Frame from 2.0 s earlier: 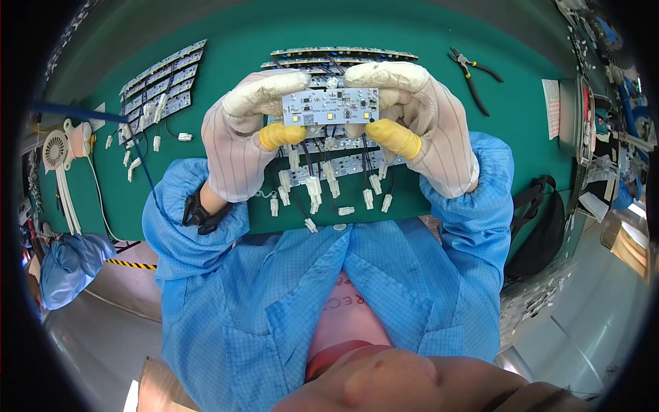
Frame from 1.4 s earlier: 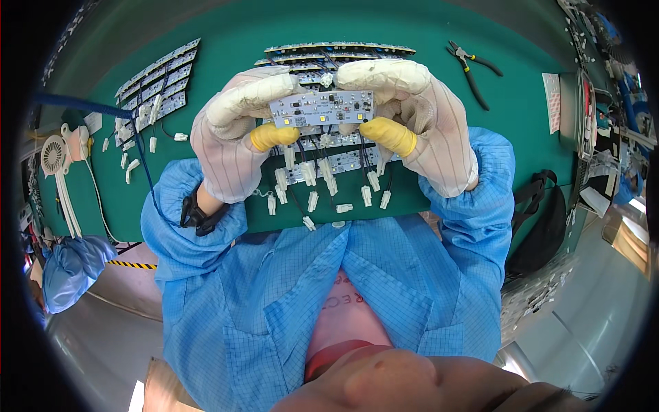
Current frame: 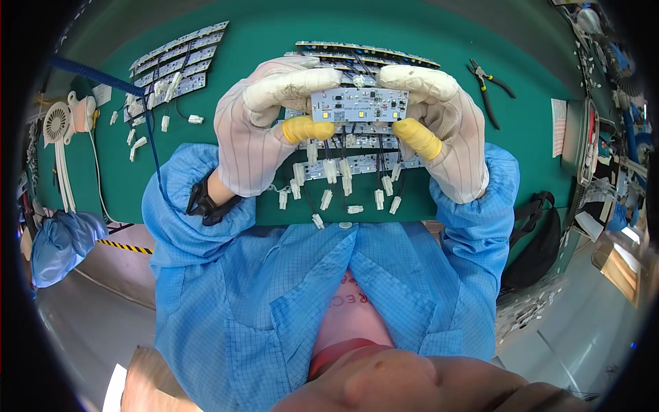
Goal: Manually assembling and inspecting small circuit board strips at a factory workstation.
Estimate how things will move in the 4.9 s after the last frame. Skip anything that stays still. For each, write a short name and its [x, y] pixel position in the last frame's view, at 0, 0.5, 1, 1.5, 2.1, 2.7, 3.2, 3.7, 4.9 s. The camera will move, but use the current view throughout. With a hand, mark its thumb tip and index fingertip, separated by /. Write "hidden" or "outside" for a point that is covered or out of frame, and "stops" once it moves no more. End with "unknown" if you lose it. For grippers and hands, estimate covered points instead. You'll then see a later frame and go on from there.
short LED circuit board: [358, 105] [357, 107] [358, 104] [354, 105] [345, 97] [155, 41] hidden hidden hidden
stack of short circuit boards: [173, 72] [173, 72] [173, 72] [173, 72] [173, 72] [173, 72] [177, 64] outside hidden
long LED circuit strip with wires: [368, 47] [368, 47] [368, 47] [368, 47] [368, 47] [368, 47] [368, 47] [368, 47] [361, 62]
left hand: [330, 137]/[326, 83] [330, 137]/[327, 82] [335, 135]/[329, 78] [325, 130]/[320, 74] [313, 97]/[313, 88] [141, 46]/[147, 32] [167, 104]/[156, 48] outside [286, 99]/[278, 55]
right hand: [390, 134]/[393, 74] [392, 134]/[392, 77] [389, 134]/[391, 76] [387, 134]/[389, 71] [397, 106]/[374, 103] [460, 79]/[433, 42] [481, 64]/[457, 43] [460, 57]/[442, 47] [478, 73]/[457, 36]

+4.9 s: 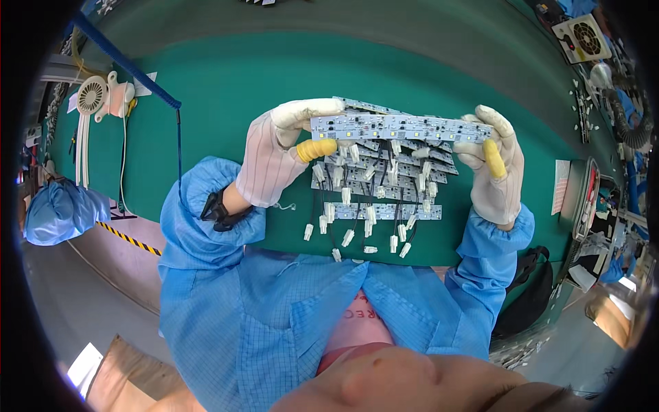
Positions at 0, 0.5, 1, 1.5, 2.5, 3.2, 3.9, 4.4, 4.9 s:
long LED circuit strip with wires: [402, 128] [401, 139] [397, 134] [398, 138] [404, 138] [403, 132] [393, 123] [388, 128] [397, 130]
left hand: [334, 147]/[331, 105] [338, 167]/[339, 118] [317, 152]/[322, 98] [305, 140]/[307, 90] [287, 103]/[286, 70] [299, 94]/[299, 75] [316, 110]/[319, 74] [310, 137]/[315, 89] [302, 87]/[308, 67]
right hand: [493, 149]/[481, 109] [493, 151]/[488, 129] [492, 157]/[488, 131] [485, 164]/[480, 136] [485, 176]/[477, 138] [489, 175]/[467, 132] [483, 157]/[475, 125] [471, 144]/[469, 118] [475, 174]/[464, 132]

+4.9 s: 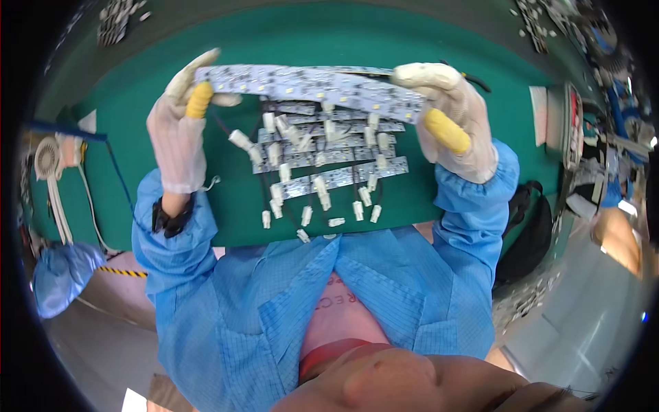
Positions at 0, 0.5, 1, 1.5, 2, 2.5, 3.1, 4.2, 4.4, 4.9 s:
long LED circuit strip with wires: [309, 87] [310, 83] [316, 87] [315, 82] [186, 82] [162, 101] stops
long LED circuit strip with wires: [335, 70] [335, 70] [335, 70] [335, 70] [335, 70] [318, 57] [327, 85] [314, 93] [308, 87] [304, 87]
left hand: [208, 76]/[215, 53] [198, 134]/[223, 84] [209, 89]/[223, 66] [193, 94]/[229, 80] [119, 106]/[133, 93] [204, 65]/[277, 56] [256, 129]/[252, 75] [212, 113]/[208, 67] [207, 77]/[213, 52] [213, 104]/[198, 63]
right hand: [426, 114]/[403, 68] [427, 81]/[401, 53] [425, 93]/[408, 91] [421, 71]/[410, 90] [398, 79]/[397, 51] [419, 81]/[419, 63] [432, 72]/[411, 61] [454, 108]/[411, 69] [447, 104]/[406, 74] [451, 102]/[406, 61]

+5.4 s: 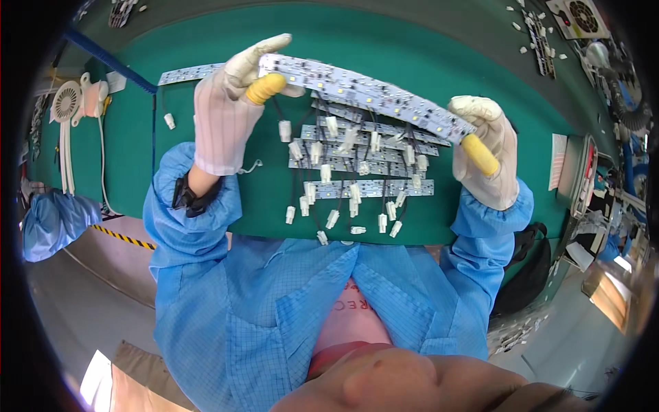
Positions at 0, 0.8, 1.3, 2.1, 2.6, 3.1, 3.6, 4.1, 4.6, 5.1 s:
left hand: [285, 73]/[281, 39] [287, 116]/[290, 61] [278, 106]/[283, 53] [274, 57]/[281, 40] [272, 91]/[274, 47] [268, 116]/[278, 53] [278, 91]/[298, 65] [288, 92]/[298, 84] [259, 79]/[268, 63] [244, 61]/[267, 57]
right hand: [473, 142]/[455, 100] [476, 116]/[459, 96] [465, 120]/[453, 96] [462, 148]/[439, 108] [470, 123]/[456, 96] [469, 110]/[455, 87] [476, 113]/[454, 89] [476, 97]/[448, 106] [460, 120]/[442, 115] [460, 136]/[460, 114]

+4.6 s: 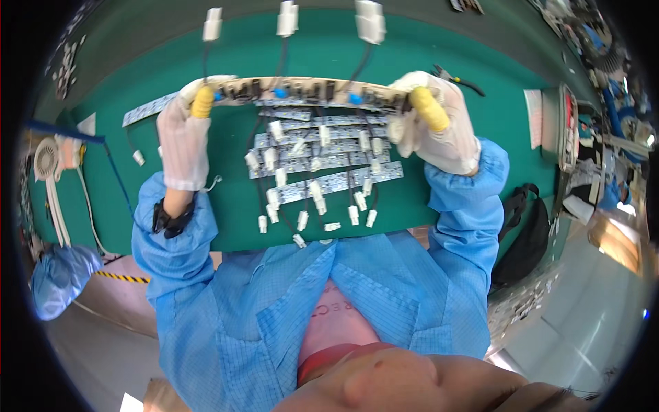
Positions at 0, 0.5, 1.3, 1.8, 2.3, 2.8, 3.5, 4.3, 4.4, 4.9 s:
long LED circuit strip with wires: [307, 92] [308, 83] [305, 81] [306, 87] [305, 118] [298, 116] [164, 103] stops
long LED circuit strip with wires: hidden hidden hidden [321, 87] [321, 87] [321, 87] [321, 87] [338, 27] [313, 6] [327, 99]
black and yellow cutting pliers: [455, 82] [455, 82] hidden hidden [445, 89] [343, 114] [478, 98] stops
bunch of long circuit strips: [466, 5] [466, 5] [466, 5] [466, 5] [466, 5] [466, 5] [466, 5] outside [330, 7] [326, 59]
left hand: [208, 101]/[214, 83] [186, 88]/[212, 78] [199, 103]/[220, 87] [209, 105]/[234, 72] [229, 128]/[251, 95] [235, 135]/[257, 103] [121, 98]/[120, 78] [257, 63]/[277, 40] [232, 63]/[243, 34] [264, 109]/[265, 81]
right hand: [406, 93]/[389, 93] [414, 110]/[404, 87] [419, 68]/[392, 76] [448, 108]/[427, 38] [447, 98]/[439, 77] [360, 131]/[367, 99] [452, 69]/[473, 34] [406, 5]/outside [392, 43]/[366, 13] [428, 125]/[386, 64]

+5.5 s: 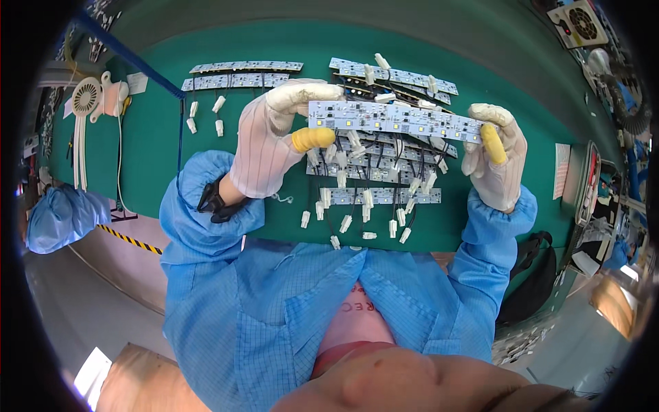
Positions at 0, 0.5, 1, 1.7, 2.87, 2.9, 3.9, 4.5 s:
long LED circuit strip with wires: [397, 118] [403, 120] [398, 121] [408, 115] [388, 110] [390, 109] [391, 104] [392, 100]
left hand: [333, 142]/[329, 88] [327, 149]/[326, 97] [309, 124]/[309, 83] [294, 84]/[295, 60] [302, 128]/[311, 70] [301, 129]/[312, 71] [296, 118]/[310, 85] [290, 75]/[298, 64]
right hand: [485, 122]/[473, 108] [500, 131]/[484, 109] [494, 148]/[483, 118] [492, 157]/[475, 119] [500, 139]/[472, 107] [505, 141]/[472, 107] [481, 116]/[460, 98] [491, 126]/[461, 125]

